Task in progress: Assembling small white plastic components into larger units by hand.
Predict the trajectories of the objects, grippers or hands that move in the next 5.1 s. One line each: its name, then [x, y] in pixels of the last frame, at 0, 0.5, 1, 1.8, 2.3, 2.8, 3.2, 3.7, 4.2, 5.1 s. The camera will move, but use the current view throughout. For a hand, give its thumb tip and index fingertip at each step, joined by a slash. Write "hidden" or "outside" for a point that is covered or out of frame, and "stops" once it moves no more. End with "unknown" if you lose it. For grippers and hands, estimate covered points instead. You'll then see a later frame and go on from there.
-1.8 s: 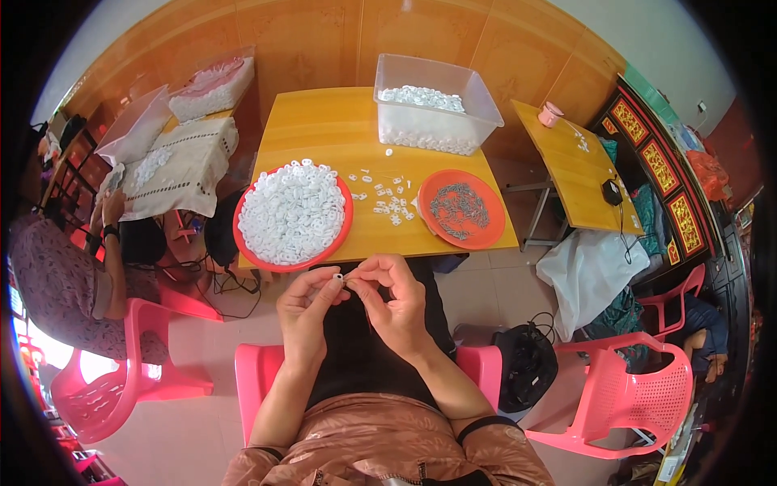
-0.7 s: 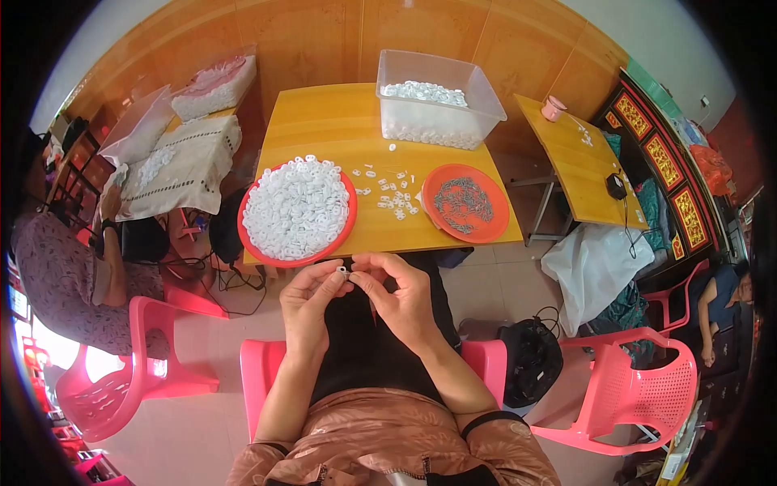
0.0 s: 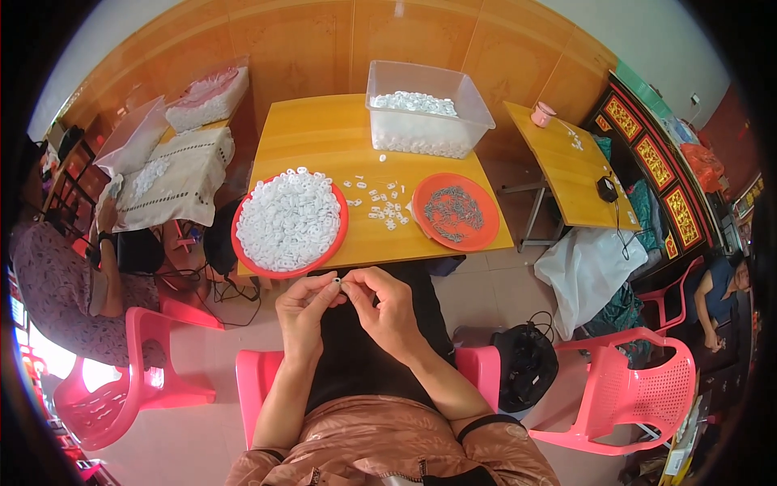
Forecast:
small white plastic insert: [336, 281] [344, 281] [280, 259] [287, 262] [315, 277] [323, 283] [324, 281] [315, 277] [323, 280] [330, 282]
white oval plastic shell: hidden hidden hidden [301, 234] [328, 275] [338, 284] [339, 284] [340, 284] [346, 282] [344, 273]
left hand: [336, 286]/[336, 275] [341, 285]/[342, 273] [280, 265]/[280, 256] [285, 267]/[285, 259] [310, 279]/[311, 271] [318, 285]/[321, 277] [320, 283]/[322, 276] [312, 279]/[312, 272] [321, 283]/[320, 275] [325, 285]/[323, 278]
right hand: [351, 284]/[354, 280] [356, 283]/[357, 281] [315, 226]/[317, 221] [312, 230]/[302, 225] [342, 278]/[336, 266] [352, 290]/[345, 275] [352, 288]/[344, 272] [348, 292]/[346, 274] [352, 284]/[353, 265] [355, 278]/[351, 261]

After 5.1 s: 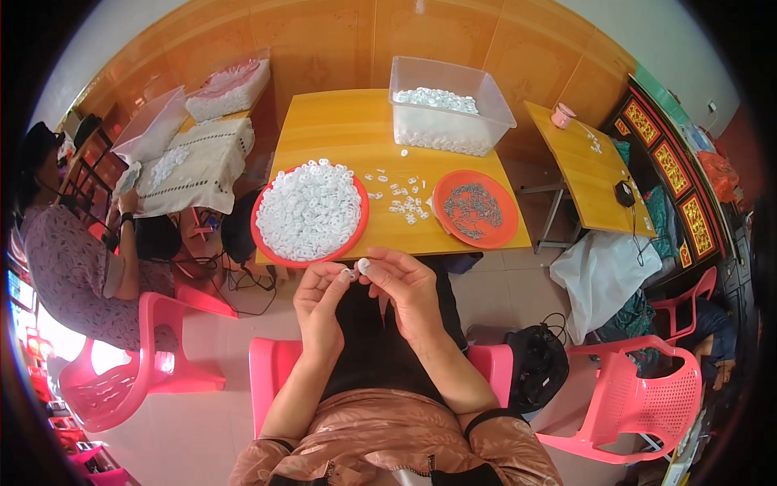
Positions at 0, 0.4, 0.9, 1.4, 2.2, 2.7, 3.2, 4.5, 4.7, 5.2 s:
small white plastic insert: [348, 273] [348, 275] [350, 277] [353, 276] [357, 280] [352, 292] [351, 284] [353, 286] [351, 283] hidden
white oval plastic shell: [363, 265] [361, 265] [361, 265] [358, 269] [362, 276] [355, 289] [352, 282] [352, 285] [349, 280] [355, 274]
left hand: [344, 275]/[342, 269] [348, 276]/[345, 270] [351, 278]/[348, 272] [355, 279]/[348, 272] [360, 288]/[349, 273] [361, 302]/[371, 277] [356, 288]/[369, 271] [339, 281]/[365, 271] [338, 279]/[364, 266] [348, 277]/[369, 262]
right hand: [374, 269]/[371, 253] [373, 270]/[370, 257] [373, 271]/[370, 258] [372, 275]/[367, 263] [376, 277]/[384, 270] [371, 289]/[395, 282] [366, 278]/[358, 293] [349, 295]/[363, 287] [349, 292]/[358, 282] [367, 275]/[361, 293]

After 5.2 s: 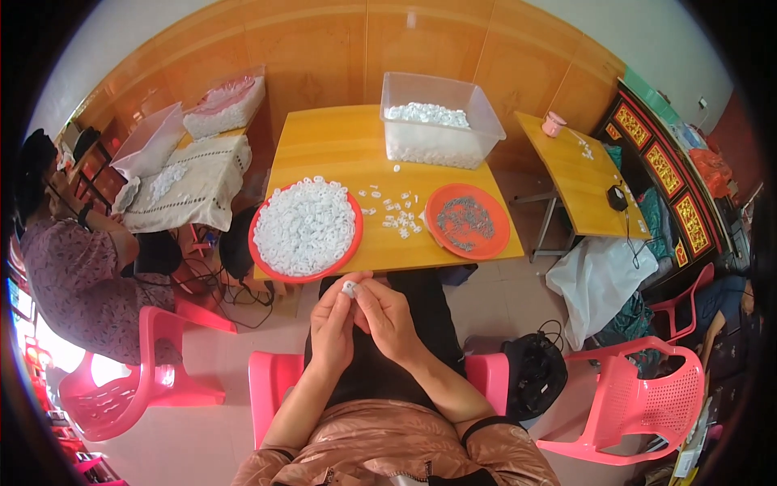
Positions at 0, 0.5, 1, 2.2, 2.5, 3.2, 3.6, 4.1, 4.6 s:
small white plastic insert: hidden hidden hidden hidden hidden [349, 282] [372, 294] [368, 292] [359, 289]
left hand: [343, 291]/[363, 276] [344, 291]/[354, 277] [325, 275]/[338, 266] unknown
right hand: [361, 289]/[355, 306] [358, 288]/[347, 306] [416, 146]/[403, 154] [408, 204]/[410, 207] [404, 202]/[406, 204] [360, 283]/[355, 282] [389, 300]/[380, 296] [478, 233]/[485, 233] [470, 236]/[475, 235]

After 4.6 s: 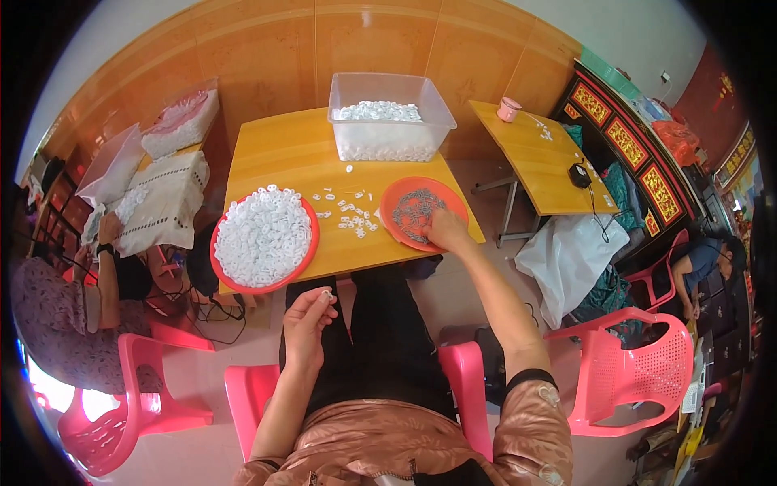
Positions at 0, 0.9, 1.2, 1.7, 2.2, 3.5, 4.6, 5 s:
small white plastic insert: [320, 293] [300, 288] stops
right hand: [430, 228]/[436, 226] [313, 283]/[309, 277] [320, 288]/[318, 280] [319, 288]/[317, 281] [317, 290]/[332, 291] [318, 288]/[318, 285] [317, 295]/[316, 293] [316, 292]/[315, 292]

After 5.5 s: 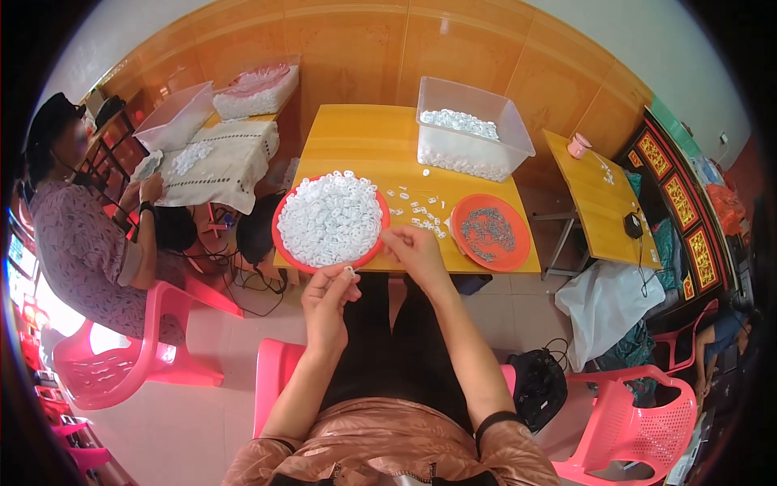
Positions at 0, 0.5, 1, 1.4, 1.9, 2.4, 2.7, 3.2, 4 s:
small white plastic insert: [350, 270] [325, 259] [332, 262] [344, 271] [354, 283] [357, 288] [365, 287] stops
white oval plastic shell: hidden hidden [351, 232] [360, 273] [368, 283] [370, 283] [375, 283] [384, 275] [382, 277]
left hand: [350, 273]/[352, 265] [322, 264]/[323, 256] [331, 265]/[335, 257] [339, 271]/[344, 263] [350, 282]/[356, 276] [353, 287]/[358, 283] [362, 288]/[364, 283] [367, 286]/[367, 282] [370, 288]/[367, 283]
right hand: [387, 236]/[386, 238] [355, 214]/[364, 215] [361, 226]/[357, 234] [370, 273]/[363, 269] [379, 293]/[373, 279] [382, 293]/[378, 281] [389, 288]/[385, 276] [398, 281]/[398, 271] [394, 284]/[392, 274]

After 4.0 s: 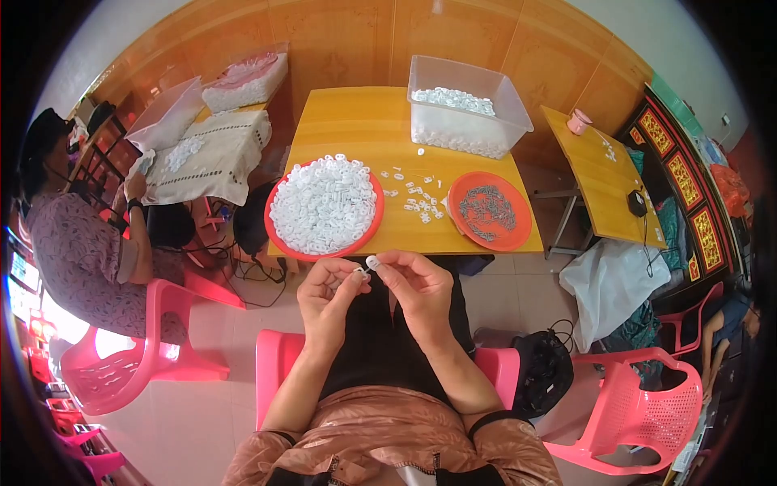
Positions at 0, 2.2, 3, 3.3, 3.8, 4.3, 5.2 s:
small white plastic insert: [361, 272] [355, 283] [357, 276] [354, 283] [362, 294] [365, 287] hidden
white oval plastic shell: [373, 261] [357, 279] [360, 272] [356, 278] [363, 290] [364, 285] [366, 270]
left hand: [361, 274]/[359, 269] [355, 287]/[376, 272] [348, 275]/[369, 258] [343, 281]/[370, 265] [349, 295]/[380, 280] [355, 281]/[376, 275] [365, 273]/[380, 257]
right hand: [386, 268]/[384, 258] [373, 280]/[388, 278] [363, 286]/[366, 272] [359, 294]/[368, 281] [362, 298]/[372, 290] [362, 293]/[370, 284] [378, 267]/[368, 281]

